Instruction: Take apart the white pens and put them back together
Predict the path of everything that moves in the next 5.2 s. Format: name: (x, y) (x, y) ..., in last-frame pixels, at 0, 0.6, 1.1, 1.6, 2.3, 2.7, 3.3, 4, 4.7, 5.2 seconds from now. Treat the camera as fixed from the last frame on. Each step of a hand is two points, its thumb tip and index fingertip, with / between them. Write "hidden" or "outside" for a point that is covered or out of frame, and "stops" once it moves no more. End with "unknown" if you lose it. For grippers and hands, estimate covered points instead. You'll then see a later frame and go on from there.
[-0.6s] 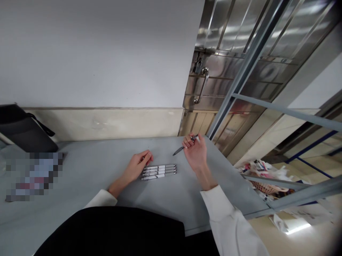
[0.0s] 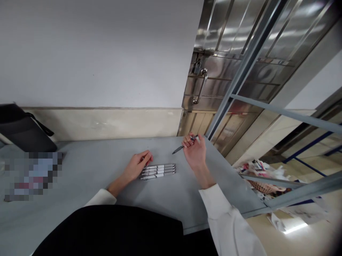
black pen: (183, 146) (183, 146) (183, 146) (183, 145) (162, 157) (159, 154) (157, 164) (156, 165) (157, 152) (157, 149)
white pen with grey grip: (158, 175) (158, 175) (158, 175) (158, 175) (158, 175) (158, 175) (158, 175) (157, 176) (157, 161) (157, 158)
bunch of white pens: (158, 169) (158, 169) (158, 169) (158, 169) (158, 169) (158, 169) (158, 169) (157, 171) (157, 157) (157, 154)
left hand: (152, 153)/(152, 163) (152, 153)/(152, 163) (153, 154)/(152, 163) (153, 154)/(152, 163) (155, 155)/(153, 156) (151, 154)/(151, 156) (150, 163)/(150, 166) (146, 158)/(150, 156) (143, 145)/(146, 144) (144, 143)/(148, 141)
right hand: (196, 133)/(194, 137) (195, 133)/(193, 137) (195, 134)/(193, 137) (195, 134)/(194, 137) (158, 157)/(157, 155) (166, 151)/(164, 154) (163, 160)/(163, 163) (164, 156)/(160, 155) (167, 144)/(162, 141) (169, 142)/(163, 139)

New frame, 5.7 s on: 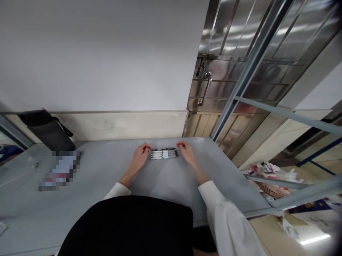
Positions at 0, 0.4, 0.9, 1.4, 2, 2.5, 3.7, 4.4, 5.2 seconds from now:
left hand: (147, 148)/(151, 149) (148, 149)/(152, 152) (148, 149)/(152, 152) (148, 150)/(152, 153) (149, 150)/(153, 153) (153, 152)/(157, 154) (161, 153)/(162, 152) (161, 153)/(162, 152) (159, 150)/(160, 155)
right hand: (180, 145)/(176, 144) (179, 147)/(175, 146) (180, 146)/(176, 146) (180, 146)/(175, 146) (179, 147)/(175, 147) (174, 148)/(172, 149) (171, 152)/(167, 152) (172, 153)/(168, 154) (175, 151)/(170, 152)

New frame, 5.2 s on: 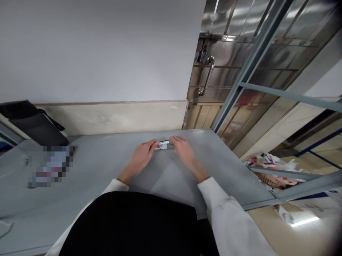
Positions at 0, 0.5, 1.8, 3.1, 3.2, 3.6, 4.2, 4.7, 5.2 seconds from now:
white pen with grey grip: (163, 144) (162, 143) (160, 143) (160, 142) (160, 142) stops
grey pen grip section: hidden hidden hidden hidden hidden (172, 139) (176, 137) (181, 136) (176, 142)
left hand: (158, 143)/(159, 149) (155, 141)/(157, 150) (154, 139)/(155, 148) (154, 138)/(157, 145) (154, 138)/(157, 145) (153, 138)/(156, 145) (155, 140)/(157, 139) stops
right hand: (174, 144)/(169, 145) (172, 143)/(167, 144) (167, 142)/(166, 142) (166, 142)/(166, 141) (167, 142)/(166, 141) (169, 141)/(169, 138) (177, 134)/(175, 135) (183, 132)/(180, 133) (174, 134)/(172, 142)

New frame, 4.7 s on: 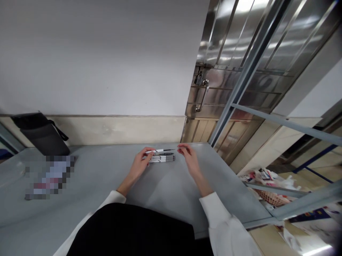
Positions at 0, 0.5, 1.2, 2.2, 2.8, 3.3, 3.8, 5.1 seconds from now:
grey pen grip section: (180, 149) (175, 155) (182, 150) hidden hidden hidden hidden hidden
right hand: (182, 146)/(179, 146) (173, 148)/(171, 155) (178, 145)/(177, 148) (179, 144)/(177, 147) (183, 143)/(180, 153) (183, 142)/(181, 154) (178, 145)/(177, 147) (183, 143)/(182, 155)

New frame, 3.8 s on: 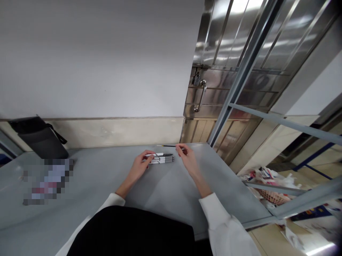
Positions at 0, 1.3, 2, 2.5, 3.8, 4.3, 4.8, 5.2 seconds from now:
right hand: (176, 146)/(175, 148) (182, 144)/(181, 156) (180, 144)/(179, 153) (179, 145)/(177, 148) (178, 146)/(174, 156) (179, 148)/(177, 147) (178, 148)/(177, 147) (175, 149)/(174, 149)

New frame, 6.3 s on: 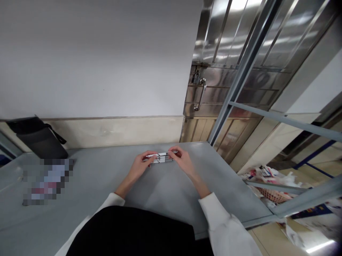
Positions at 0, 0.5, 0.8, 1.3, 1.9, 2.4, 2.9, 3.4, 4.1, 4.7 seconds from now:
white pen with grey grip: (160, 154) (161, 155) (161, 154) (161, 155) (161, 154) (161, 155) (161, 155) (158, 158) (167, 155) (180, 155)
left hand: (157, 156)/(158, 155) (158, 156)/(159, 155) (158, 156)/(159, 154) (158, 156)/(159, 155) (158, 156)/(159, 155) (158, 156)/(159, 155) (158, 156)/(159, 155) (154, 151)/(157, 154) (158, 154)/(163, 162) (154, 152)/(159, 159)
right hand: (169, 152)/(169, 152) (171, 151)/(168, 152) (172, 151)/(169, 152) (172, 151)/(169, 152) (172, 150)/(169, 152) (172, 151)/(169, 152) (170, 150)/(168, 153) (165, 157)/(162, 156) (176, 144)/(172, 146) (188, 140)/(185, 146)

